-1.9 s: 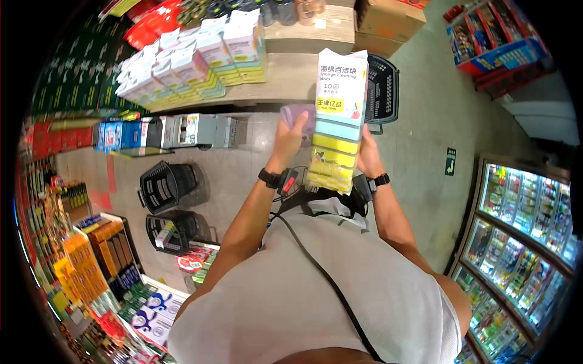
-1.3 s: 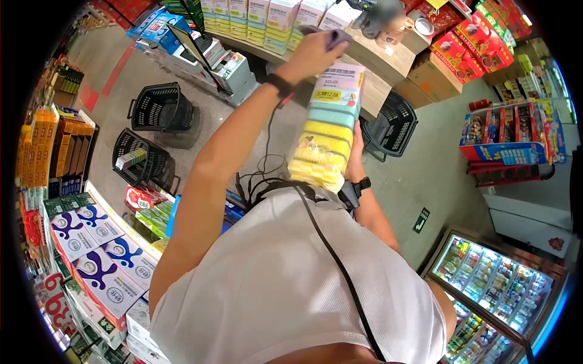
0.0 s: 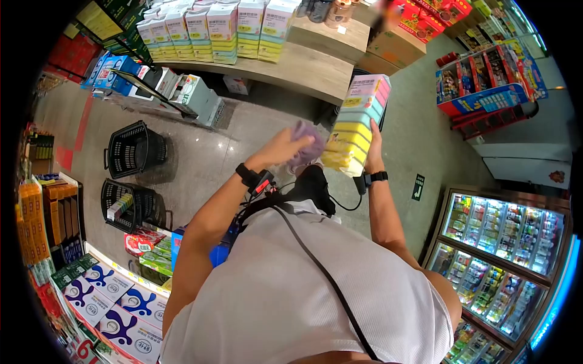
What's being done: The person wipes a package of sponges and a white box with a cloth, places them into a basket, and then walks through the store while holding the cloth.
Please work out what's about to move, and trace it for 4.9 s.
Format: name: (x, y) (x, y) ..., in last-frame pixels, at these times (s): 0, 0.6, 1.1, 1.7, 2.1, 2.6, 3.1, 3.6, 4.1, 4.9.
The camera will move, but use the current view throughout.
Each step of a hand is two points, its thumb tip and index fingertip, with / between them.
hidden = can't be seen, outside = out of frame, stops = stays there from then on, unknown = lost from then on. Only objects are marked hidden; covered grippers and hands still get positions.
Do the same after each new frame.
purple cloth: (308, 143) (283, 121) (287, 49) (303, 124) (294, 116) (306, 49) (322, 132) (343, 167) (311, 134) (318, 143)
pack of multicolored sponges: (357, 125) (315, 114) (307, 125) (347, 112) (336, 111) (320, 128) (355, 128) (371, 123) (386, 115) (383, 110)
left hand: (310, 138)/(309, 142) (290, 108)/(295, 108) (298, 50)/(294, 57) (308, 119)/(308, 120) (304, 109)/(304, 113) (321, 51)/(311, 55) (331, 124)/(331, 123) (348, 180)/(345, 171) (313, 115)/(317, 119) (307, 115)/(318, 119)
right hand: (372, 117)/(353, 116) (327, 124)/(315, 119) (320, 135)/(310, 130) (356, 120)/(350, 113) (353, 125)/(332, 122) (340, 135)/(315, 136) (374, 130)/(347, 129) (389, 123)/(366, 117) (382, 121)/(370, 110) (375, 114)/(365, 102)

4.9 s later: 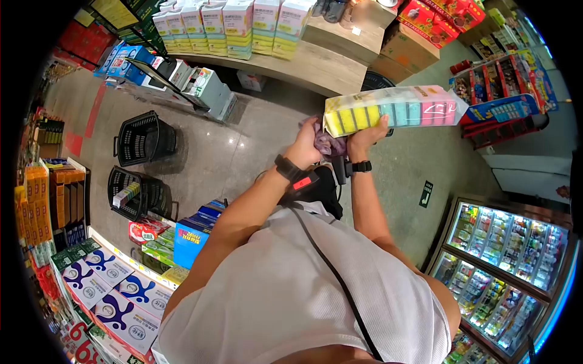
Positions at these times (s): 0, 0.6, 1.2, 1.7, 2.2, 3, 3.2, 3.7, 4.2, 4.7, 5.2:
purple cloth: (328, 140) (301, 94) (303, 82) (299, 115) (257, 92) (215, 63) (207, 67) (195, 76) (177, 90) (156, 111) (131, 165)
pack of multicolored sponges: (394, 110) (360, 105) (329, 115) (337, 86) (288, 36) outside outside outside (250, 21) (250, 24) (214, 26)
left hand: (318, 112)/(329, 116) (303, 79)/(302, 81) (317, 86)/(313, 89) (301, 102)/(302, 108) (266, 83)/(271, 85) (214, 54)/(217, 60) (204, 58)/(208, 64) (187, 68)/(190, 75) (166, 85)/(170, 91) (146, 105)/(152, 109) (121, 167)/(126, 167)
right hand: (386, 114)/(376, 102) (345, 144)/(366, 117) (345, 158)/(357, 123) (341, 131)/(364, 100) (300, 104)/(312, 89) (272, 47)/(283, 37) (265, 44)/(275, 36) (262, 46)/(273, 36) (258, 51)/(269, 53) (259, 55)/(267, 54) (230, 84)/(236, 83)

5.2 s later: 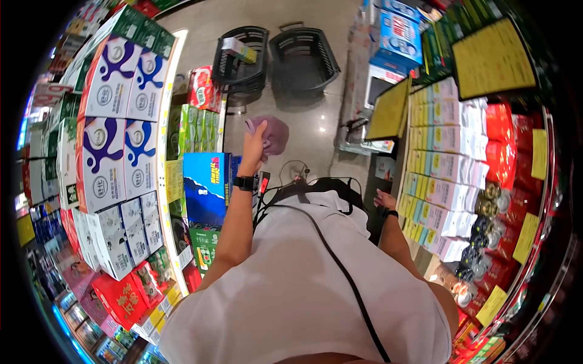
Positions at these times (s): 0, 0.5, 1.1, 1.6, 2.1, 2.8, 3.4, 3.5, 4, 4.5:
purple cloth: (270, 135) (210, 114) (209, 118) (202, 107) (204, 124) (203, 108) (208, 52) (215, 32) (259, 22) (289, 92)
pack of multicolored sponges: (240, 50) (240, 50) (240, 50) (240, 50) (238, 46) (243, 42) (271, 4) (272, 7) (291, 49) (290, 85)
left hand: (263, 121)/(266, 122) (201, 102)/(204, 105) (201, 110)/(204, 113) (198, 103)/(201, 107) (201, 121)/(204, 126) (202, 105)/(204, 107) (212, 42)/(213, 47) (224, 27)/(224, 31) (260, 42)/(272, 25) (263, 69)/(293, 62)
right hand: (377, 188)/(378, 190) (336, 140)/(332, 141) (298, 46)/(301, 50) (251, 42)/(259, 38) (230, 44)/(229, 32) (239, 30)/(245, 11) outside outside (258, 15)/(299, 6) (276, 82)/(308, 70)

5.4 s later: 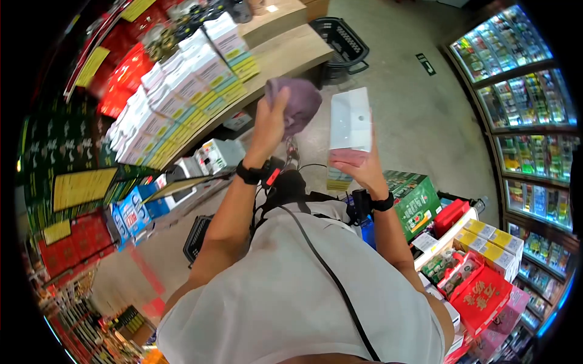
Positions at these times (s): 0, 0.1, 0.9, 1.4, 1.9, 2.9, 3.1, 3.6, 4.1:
purple cloth: (295, 103) (323, 70) outside (386, 10) outside (394, 22) (383, 38) outside outside
pack of multicolored sponges: (350, 136) (348, 116) (398, 2) (402, 8) (400, 2) outside outside outside outside
left hand: (284, 87)/(289, 93) (326, 62)/(327, 71) outside (390, 5)/(389, 14) outside (412, 40)/(407, 31) (396, 43)/(390, 43) outside outside
right hand: (333, 165)/(354, 123) (337, 145)/(369, 95) (390, 30)/(394, 3) (397, 31)/(387, 7) (388, 20)/(372, 1) outside outside outside outside

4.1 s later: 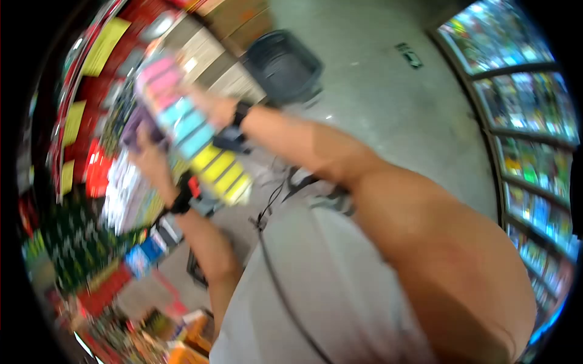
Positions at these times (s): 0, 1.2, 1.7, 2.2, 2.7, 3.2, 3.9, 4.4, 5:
purple cloth: (141, 129) (190, 148) (197, 127) (213, 155) (205, 147) (154, 121) (181, 137) (257, 138) (211, 140)
pack of multicolored sponges: (189, 130) (230, 133) (232, 100) (238, 81) (221, 116) (234, 133) (251, 93) (259, 68) (235, 115)
left hand: (158, 130)/(138, 124) (191, 141)/(204, 140) (216, 128)/(207, 124) (206, 152)/(212, 153) (199, 140)/(206, 142) (158, 112)/(161, 112) (172, 131)/(178, 128) (280, 154)/(274, 145) (204, 133)/(214, 135)
right hand: (166, 89)/(161, 108) (228, 110)/(224, 116) (230, 68)/(222, 80) (234, 54)/(233, 63) (228, 99)/(218, 109) (235, 119)/(231, 129) (251, 71)/(239, 87) (260, 46)/(245, 63) (242, 98)/(235, 91)

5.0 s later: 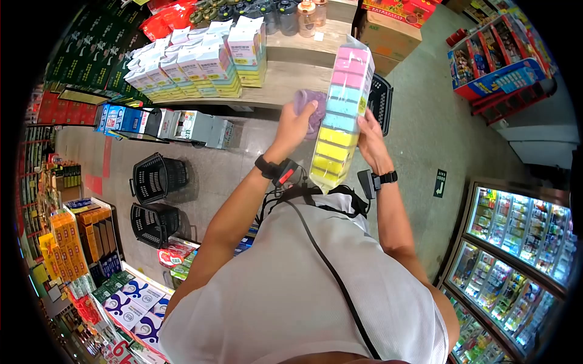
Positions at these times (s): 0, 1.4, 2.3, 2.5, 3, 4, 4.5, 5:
purple cloth: (311, 109) (312, 126) (294, 119) (275, 106) (219, 140) (160, 130) (159, 112) (152, 113)
pack of multicolored sponges: (343, 116) (378, 96) (372, 96) (351, 100) (310, 92) (244, 64) (253, 72) (249, 70)
left hand: (314, 101)/(314, 109) (304, 104)/(316, 105) (284, 99)/(294, 99) (253, 92)/(268, 88) (200, 131)/(208, 124) (145, 131)/(152, 124) (147, 112)/(154, 106) (142, 108)/(151, 102)
right hand: (360, 113)/(355, 100) (385, 86)/(391, 86) (368, 96)/(381, 92) (346, 112)/(365, 104) (312, 103)/(323, 91) (246, 78)/(255, 65) (250, 82)/(260, 75) (244, 90)/(266, 74)

